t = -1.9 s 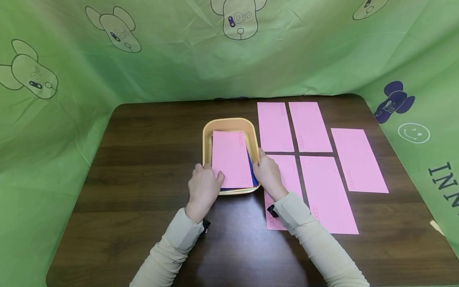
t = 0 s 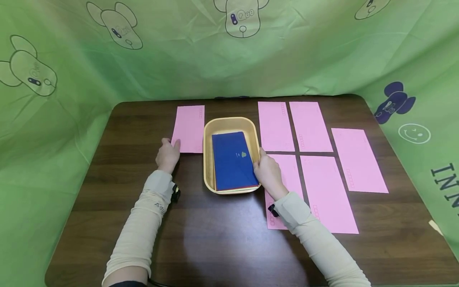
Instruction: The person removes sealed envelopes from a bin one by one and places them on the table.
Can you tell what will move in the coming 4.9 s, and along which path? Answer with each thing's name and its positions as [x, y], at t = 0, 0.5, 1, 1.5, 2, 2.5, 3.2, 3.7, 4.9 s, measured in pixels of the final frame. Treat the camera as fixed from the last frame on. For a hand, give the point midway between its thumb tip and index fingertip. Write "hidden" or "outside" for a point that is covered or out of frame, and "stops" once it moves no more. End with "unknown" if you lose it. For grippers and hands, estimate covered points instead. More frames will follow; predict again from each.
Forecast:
dark blue envelope: [234, 160] [234, 160] [234, 160] [234, 160] [234, 160] [234, 160] [234, 160] [233, 153] [173, 113]
left hand: [177, 140] [183, 144] [184, 144] [183, 144] [190, 141] [226, 172] [229, 182] [226, 165] [159, 129]

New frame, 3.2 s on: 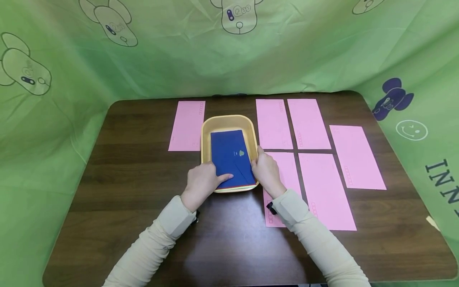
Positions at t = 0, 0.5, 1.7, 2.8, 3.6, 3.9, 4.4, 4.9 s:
dark blue envelope: [232, 159] [231, 152] [170, 112] [148, 125] [155, 124] stops
left hand: [227, 180] [224, 163] [155, 128] [138, 144] [144, 144] [145, 144] [142, 143] [161, 128]

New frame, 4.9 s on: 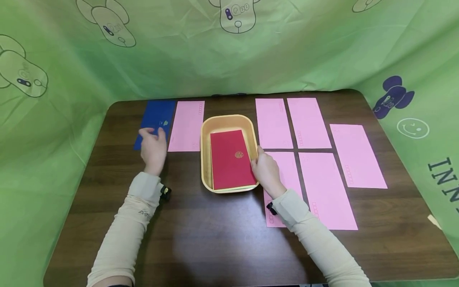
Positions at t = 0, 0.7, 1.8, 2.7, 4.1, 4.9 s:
red envelope with gold emblem: [232, 159] [232, 159] [233, 158] [222, 154] [172, 190] [181, 187]
left hand: [160, 129] [219, 165] [223, 168] [209, 158] [157, 201] [165, 202]

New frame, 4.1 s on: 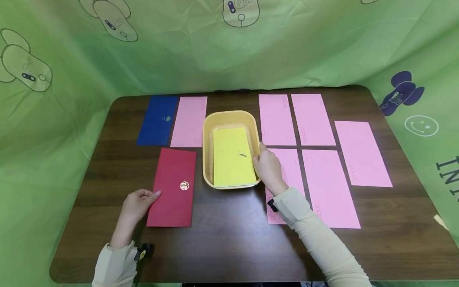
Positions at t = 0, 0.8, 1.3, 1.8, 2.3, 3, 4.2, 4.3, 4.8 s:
yellow envelope: [233, 156] [233, 156] [233, 156] [233, 156] [233, 156] [231, 155] [219, 150] [216, 150] [176, 160]
left hand: [159, 197] [167, 198] [166, 191] [205, 167] [231, 174] [228, 167] [204, 157] [200, 158] [155, 172]

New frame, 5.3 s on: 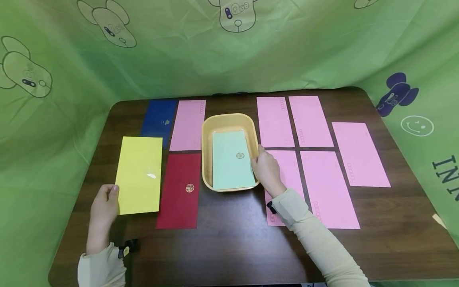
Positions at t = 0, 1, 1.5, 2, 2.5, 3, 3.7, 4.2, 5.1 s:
yellow envelope: [139, 175] [140, 188] stops
left hand: [117, 188] [123, 204] [123, 205] [122, 205] [123, 206] [139, 189] [216, 165] [223, 176] [219, 162]

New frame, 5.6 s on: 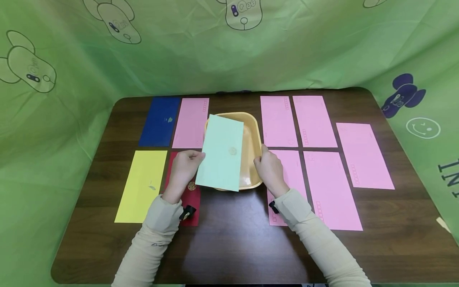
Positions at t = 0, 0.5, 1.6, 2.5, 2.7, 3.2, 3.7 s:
mint green envelope: [221, 152] [180, 143] [104, 163] [111, 164] stops
left hand: [207, 155] [161, 149] [81, 172] [97, 172] stops

